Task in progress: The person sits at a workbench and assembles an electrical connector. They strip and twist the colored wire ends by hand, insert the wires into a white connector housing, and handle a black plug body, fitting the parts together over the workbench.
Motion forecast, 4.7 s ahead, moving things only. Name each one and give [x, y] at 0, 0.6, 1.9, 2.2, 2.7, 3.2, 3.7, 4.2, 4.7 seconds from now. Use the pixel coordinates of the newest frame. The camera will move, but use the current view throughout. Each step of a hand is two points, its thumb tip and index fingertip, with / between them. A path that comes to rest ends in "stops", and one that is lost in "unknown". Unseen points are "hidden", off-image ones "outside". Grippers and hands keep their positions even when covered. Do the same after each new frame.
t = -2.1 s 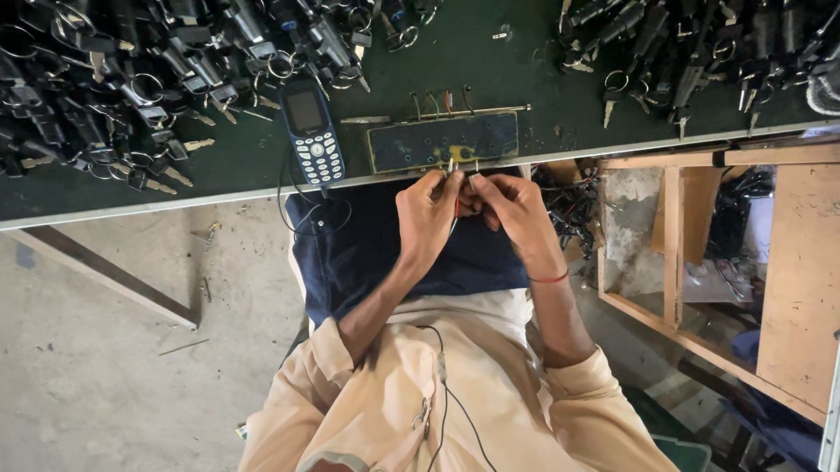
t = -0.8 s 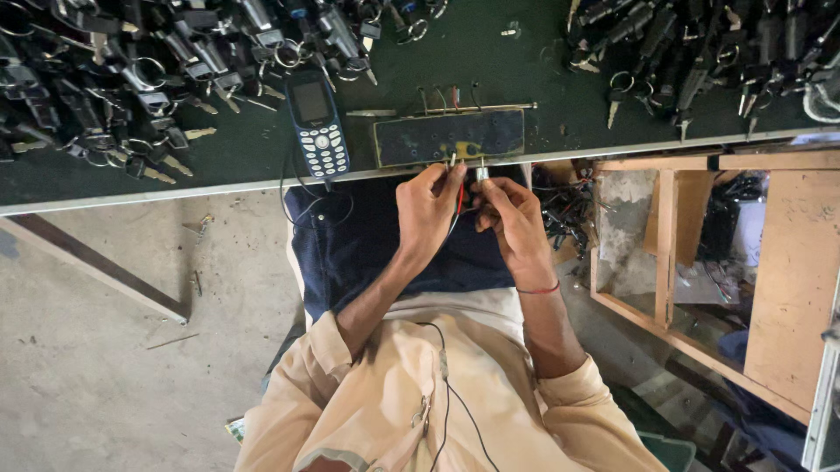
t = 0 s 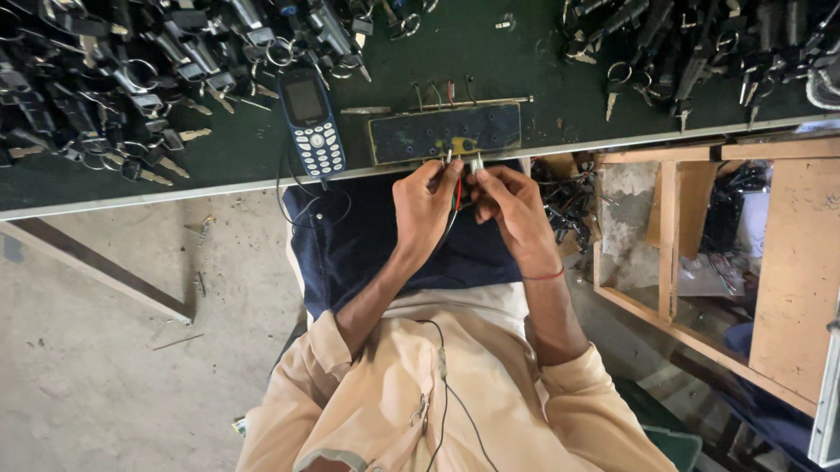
black ignition switch with colored wires and white connector: [457, 207] [455, 208] [431, 217] [445, 213] [448, 211] [440, 211] [443, 225] [430, 226] [425, 219]
left hand: [458, 162]/[449, 182] [453, 162]/[447, 177] [415, 167]/[410, 186] [427, 171]/[426, 200] [428, 162]/[436, 183] [423, 156]/[432, 182] [436, 203]/[437, 226] [412, 189]/[421, 196] [410, 175]/[423, 189]
right hand: [484, 176]/[472, 183] [478, 167]/[466, 171] [439, 180]/[431, 185] [445, 170]/[438, 172] [447, 165]/[440, 169] [448, 167]/[438, 181] [450, 183]/[442, 186] [462, 183]/[430, 191] [433, 244]/[412, 229]

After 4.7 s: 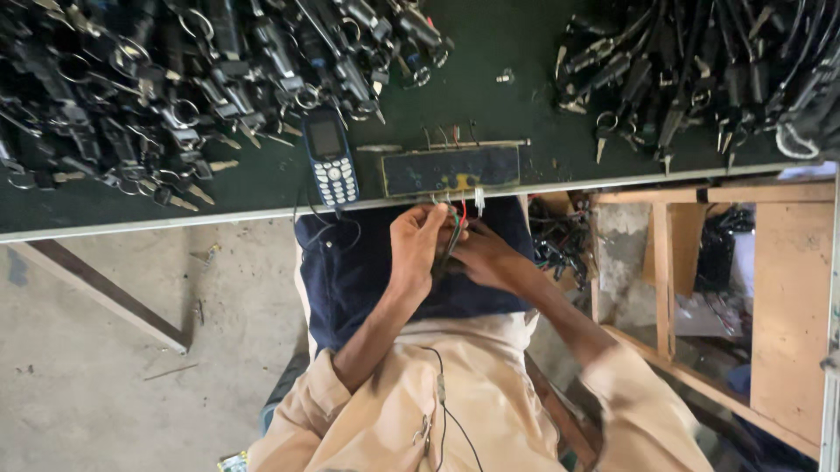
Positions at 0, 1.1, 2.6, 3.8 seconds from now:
black ignition switch with colored wires and white connector: [450, 243] [479, 277] [456, 273] [248, 384]
left hand: [441, 206]/[451, 217] [576, 323]/[562, 307] [536, 297]/[542, 256] [256, 379]/[248, 323]
right hand: [455, 265]/[438, 251] [701, 290]/[709, 274] [571, 259]/[584, 233] [335, 306]/[232, 335]

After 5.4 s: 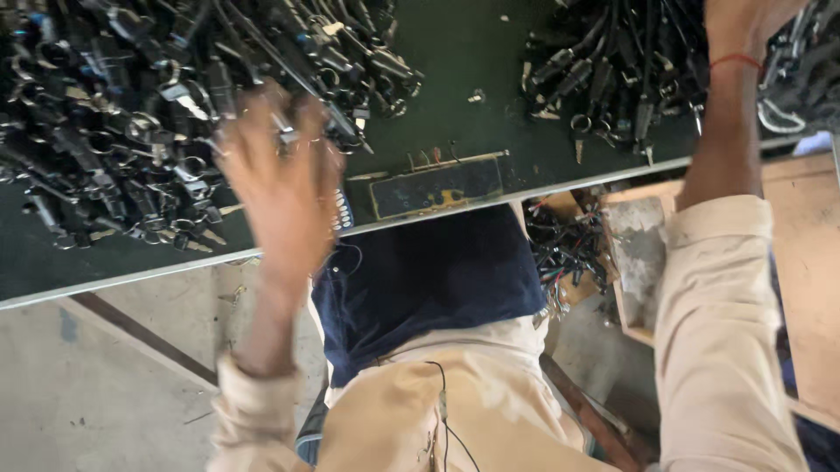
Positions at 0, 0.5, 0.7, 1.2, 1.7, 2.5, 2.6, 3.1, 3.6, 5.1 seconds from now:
black ignition switch with colored wires and white connector: hidden hidden hidden [465, 213] [426, 239] [395, 259] [389, 265] [407, 253] [402, 247] [385, 248]
left hand: [329, 151]/[312, 106] [407, 272]/[408, 246] [412, 283]/[416, 260] [411, 194]/[398, 151] [415, 245]/[418, 243] [395, 258]/[402, 251] [393, 259]/[395, 247] [410, 245]/[414, 242] [403, 246]/[407, 243] [389, 251]/[390, 243]

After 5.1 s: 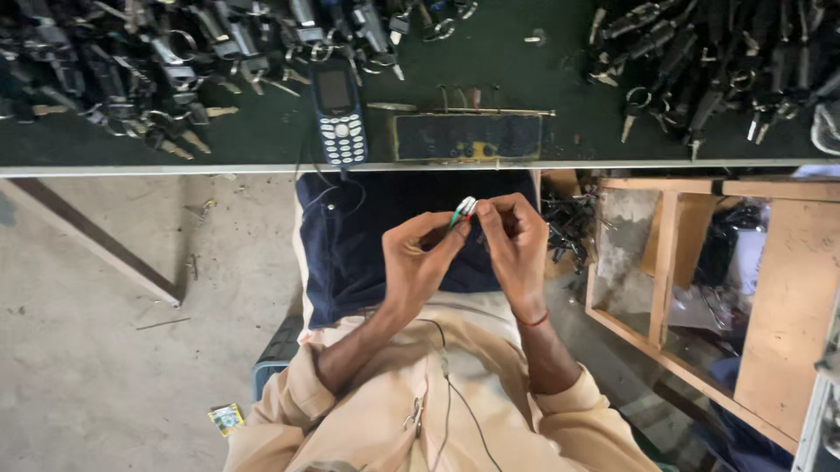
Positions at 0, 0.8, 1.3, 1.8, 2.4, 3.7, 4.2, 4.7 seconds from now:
black ignition switch with colored wires and white connector: [458, 223] [439, 243] [458, 234] [474, 235] [479, 234] [480, 202] stops
left hand: [464, 227]/[465, 218] [453, 240]/[451, 229] [467, 233]/[471, 220] [478, 238]/[482, 227] [477, 234]/[483, 225] [483, 175]/[475, 173] stops
right hand: [481, 203]/[480, 209] [469, 221]/[464, 227] [478, 224]/[476, 225] [492, 218]/[485, 231] [494, 214]/[485, 220] [512, 177]/[496, 176] [508, 169]/[496, 176] [507, 167]/[495, 171]

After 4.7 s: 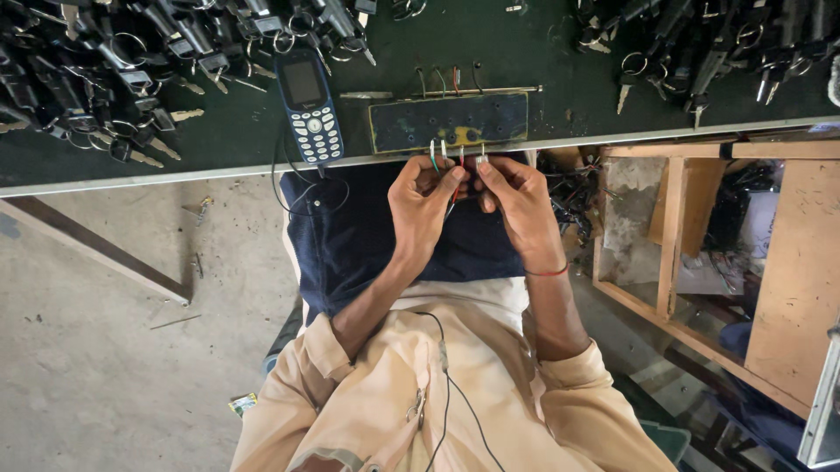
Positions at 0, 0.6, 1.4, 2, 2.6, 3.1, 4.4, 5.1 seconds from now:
black ignition switch with colored wires and white connector: [455, 201] [464, 209] [464, 220] [462, 219] [464, 227] [457, 224] [456, 266] [465, 273]
left hand: [457, 171]/[451, 166] [458, 166]/[458, 166] [454, 179]/[455, 179] [444, 176]/[440, 191] [447, 173]/[448, 187] [433, 182]/[439, 188] [497, 296]/[487, 266] [472, 294]/[469, 265]
right hand: [484, 166]/[474, 169] [477, 174]/[475, 192] [473, 174]/[466, 178] [462, 187]/[458, 194] [484, 184]/[462, 191] [475, 260]/[466, 236] [787, 239]/[771, 225] [548, 249]/[549, 229]

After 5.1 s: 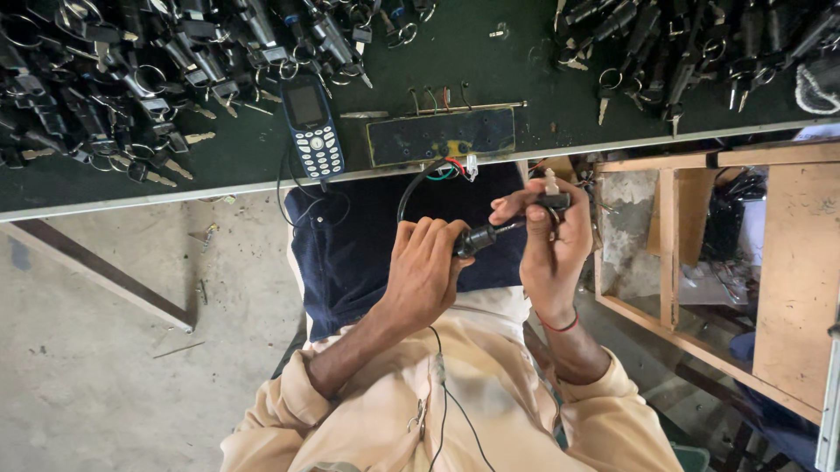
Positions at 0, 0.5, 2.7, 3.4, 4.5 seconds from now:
black ignition switch with colored wires and white connector: hidden hidden hidden [478, 178] [441, 237]
black-headed keys on a ring: [546, 202] [523, 222] hidden hidden hidden
left hand: [469, 259]/[465, 231] [472, 270]/[468, 245] [430, 253]/[448, 240] [461, 205]/[476, 208] [432, 243]/[441, 261]
right hand: [534, 203]/[535, 186] [513, 223]/[506, 208] outside [515, 160]/[489, 148] [467, 221]/[447, 217]

